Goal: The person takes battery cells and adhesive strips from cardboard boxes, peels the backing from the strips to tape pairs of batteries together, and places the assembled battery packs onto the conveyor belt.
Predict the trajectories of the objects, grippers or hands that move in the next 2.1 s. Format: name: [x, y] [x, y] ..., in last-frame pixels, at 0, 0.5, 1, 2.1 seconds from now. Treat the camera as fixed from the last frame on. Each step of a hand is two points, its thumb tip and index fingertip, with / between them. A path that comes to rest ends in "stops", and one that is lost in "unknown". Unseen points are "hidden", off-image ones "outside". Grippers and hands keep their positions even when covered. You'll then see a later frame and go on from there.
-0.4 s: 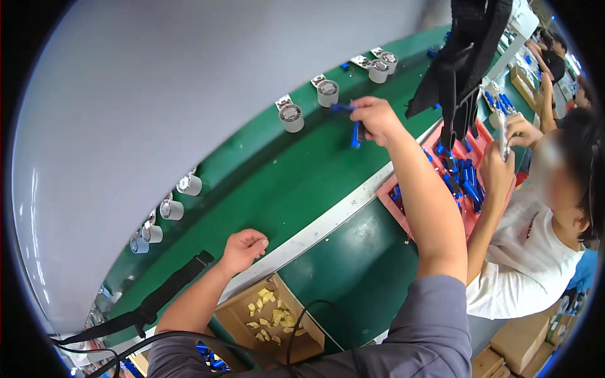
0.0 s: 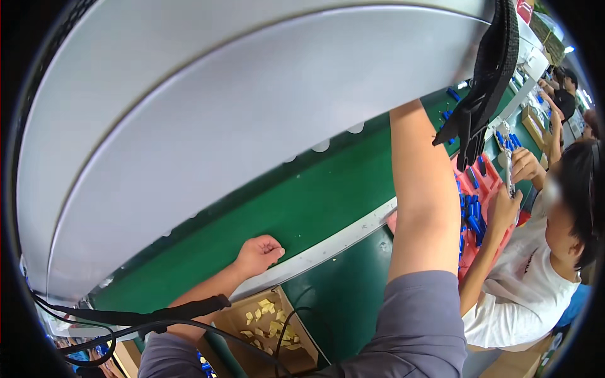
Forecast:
left hand: [282, 251]/[280, 251] [292, 248]/[289, 247] [315, 238]/[311, 231] [169, 319]/[162, 306]
right hand: [376, 53]/[378, 48] [374, 73]/[374, 69] [184, 294]/[210, 283] unknown

